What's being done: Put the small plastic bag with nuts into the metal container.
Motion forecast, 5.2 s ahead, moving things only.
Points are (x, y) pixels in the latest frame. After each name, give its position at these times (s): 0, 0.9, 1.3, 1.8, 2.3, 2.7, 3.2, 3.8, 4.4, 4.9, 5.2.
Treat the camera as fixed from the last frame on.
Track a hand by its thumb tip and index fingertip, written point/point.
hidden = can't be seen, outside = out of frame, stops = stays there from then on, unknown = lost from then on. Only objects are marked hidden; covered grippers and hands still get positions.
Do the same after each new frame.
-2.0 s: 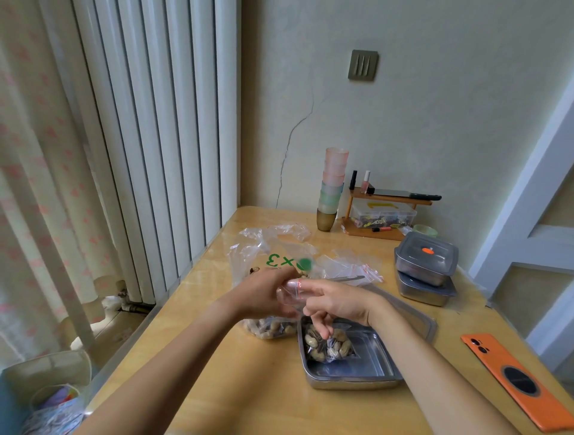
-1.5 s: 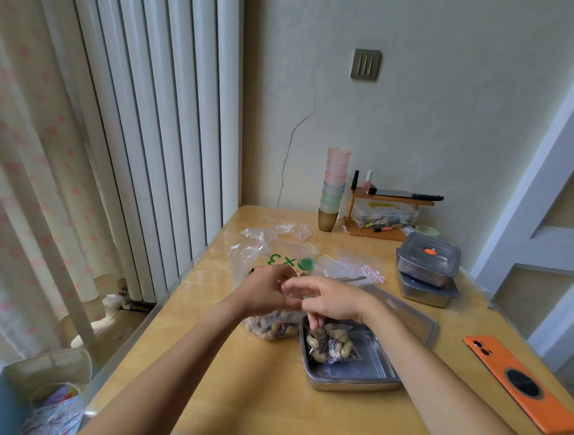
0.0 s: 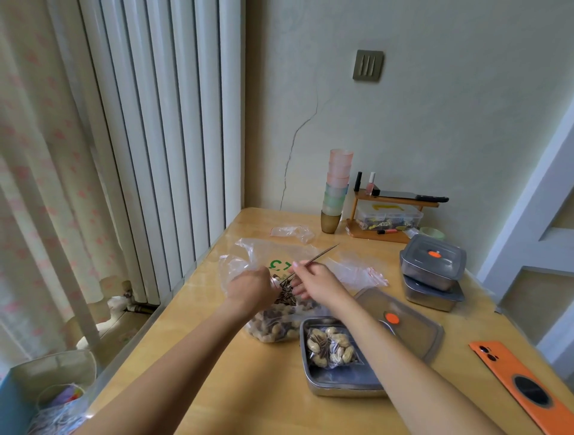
long metal spoon: (309, 262) (323, 254) (318, 260) (300, 267) (301, 265) (310, 265) (306, 269) (329, 259) (330, 257) (334, 265) (333, 265)
large clear plastic bag of peanuts and seeds: (278, 300) (284, 286) (284, 301) (278, 299) (279, 299) (274, 302) (273, 303) (280, 301) stops
left hand: (275, 281)/(263, 280) (258, 247)/(245, 251) (271, 296)/(264, 300) (264, 285)/(258, 286) (249, 283)/(251, 288) (235, 280)/(239, 286) (239, 276)/(240, 276) (270, 284)/(265, 246) (279, 295)/(281, 247) (254, 271)/(272, 252) (275, 298)/(276, 268)
right hand: (294, 263)/(289, 272) (324, 246)/(326, 265) (315, 254)/(318, 266) (303, 262)/(303, 270) (301, 265)/(299, 278) (307, 265)/(299, 270) (295, 272)/(286, 277) (336, 251)/(324, 262) (337, 248)/(324, 259) (336, 255)/(328, 267) (336, 255)/(328, 267)

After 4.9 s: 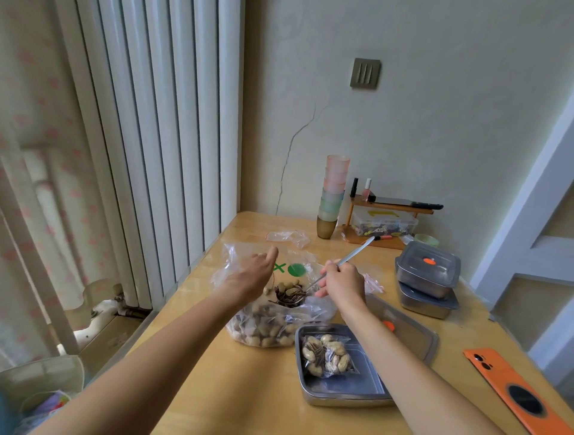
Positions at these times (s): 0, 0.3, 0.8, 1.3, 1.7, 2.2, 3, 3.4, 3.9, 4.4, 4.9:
small clear zip bag: (271, 280) (271, 287) (271, 283) (273, 282) (269, 284) (272, 286) (281, 291) (282, 292) (284, 288) stops
long metal spoon: (330, 272) (329, 272) (331, 271) (330, 272) (331, 271) (332, 271) (334, 263) (320, 255) (319, 243) (311, 240) (310, 238)
left hand: (249, 276)/(267, 258) (270, 304)/(272, 273) (278, 299)/(273, 269) (276, 301)/(276, 271) (279, 301)/(273, 279) (289, 295)/(269, 278) (295, 308)/(280, 263) (292, 312)/(280, 266) (297, 307)/(285, 268) (298, 300)/(281, 273) (292, 305)/(289, 279)
right hand: (333, 261)/(325, 274) (333, 261)/(325, 274) (335, 262)/(327, 274) (334, 263)/(325, 275) (335, 262)/(326, 274) (337, 262)/(327, 273) (342, 252)/(330, 264) (319, 245)/(316, 265) (317, 231)/(316, 250) (307, 231)/(309, 252) (305, 229)/(310, 252)

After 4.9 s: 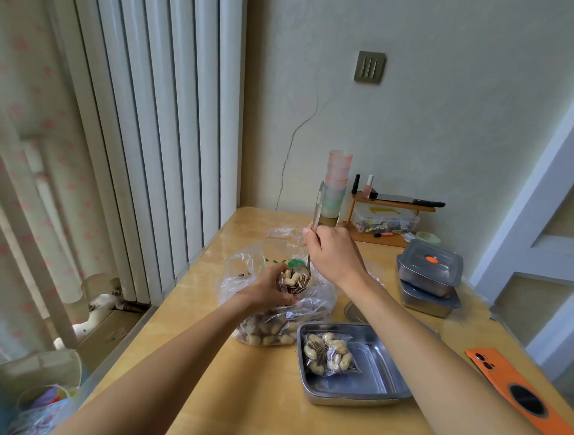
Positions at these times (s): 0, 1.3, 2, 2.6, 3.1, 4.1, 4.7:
small clear zip bag: (288, 284) (288, 286) (280, 276) (274, 278) (261, 268) (260, 268) (262, 274)
long metal spoon: (313, 235) (313, 232) (287, 252) (301, 245) (316, 245) (311, 257) (313, 262)
left hand: (293, 302)/(290, 275) (290, 301)/(287, 267) (293, 282)/(278, 253) (294, 289)/(270, 251) (278, 264)/(260, 238) (274, 275)/(263, 237) (275, 275)/(270, 273)
right hand: (308, 226)/(313, 249) (310, 223)/(311, 241) (280, 241)/(283, 244) (300, 238)/(300, 253) (317, 234)/(315, 254) (305, 254)/(305, 276) (307, 256)/(305, 277)

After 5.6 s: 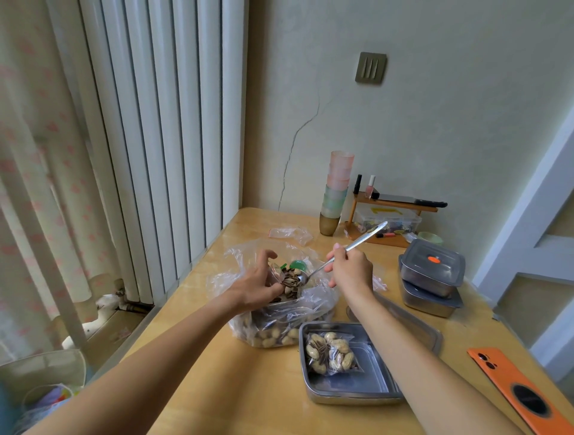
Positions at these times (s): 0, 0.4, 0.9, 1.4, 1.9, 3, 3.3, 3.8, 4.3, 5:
small clear zip bag: (274, 281) (278, 284) (287, 286) (284, 280) (278, 274) (274, 273) (270, 271) (265, 275) (268, 276) (283, 281)
long metal spoon: (336, 257) (339, 252) (332, 251) (303, 240) (295, 237) (302, 238) (311, 242) (316, 256) (328, 274) (345, 259)
left hand: (279, 287)/(277, 260) (291, 291)/(282, 262) (291, 308)/(292, 263) (300, 297)/(285, 259) (295, 280)/(278, 265) (299, 280)/(279, 262) (291, 276)/(279, 267) (280, 282)/(270, 268) (299, 280)/(288, 281) (305, 288)/(292, 261)
right hand: (343, 245)/(331, 260) (349, 238)/(335, 254) (333, 237)/(326, 257) (298, 235)/(296, 248) (291, 231)/(292, 235) (300, 229)/(299, 236) (313, 231)/(313, 247) (319, 244)/(317, 265) (334, 271)/(329, 280) (298, 278)/(295, 280)

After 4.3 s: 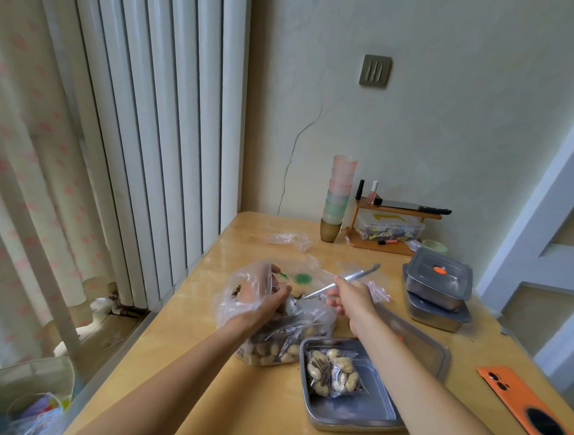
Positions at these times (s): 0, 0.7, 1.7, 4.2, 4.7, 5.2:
small clear zip bag: (267, 287) (283, 293) (279, 290) (280, 285) (282, 286) (287, 284)
long metal spoon: (331, 286) (349, 263) stops
left hand: (299, 292)/(288, 293) (306, 300)/(292, 271) (301, 296)/(285, 272) unknown
right hand: (336, 282)/(331, 291) (299, 290)/(296, 292) (305, 286)/(305, 287) (300, 285)/(303, 288) (302, 288)/(305, 293) (307, 285)/(310, 289)

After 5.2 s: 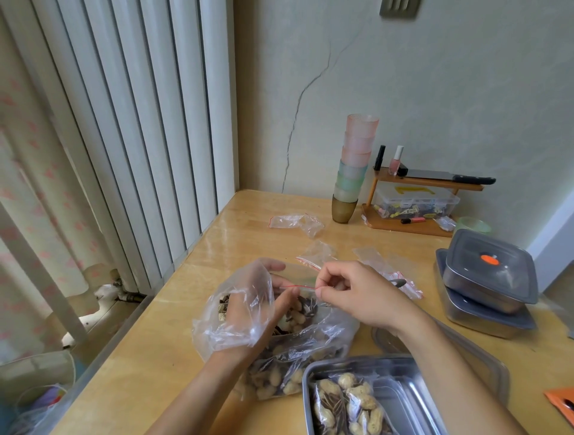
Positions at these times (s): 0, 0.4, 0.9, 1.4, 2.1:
right hand: (316, 290)/(320, 296) (311, 291)/(315, 296) (303, 294)/(307, 299) (302, 294)/(307, 301) (306, 294)/(309, 297)

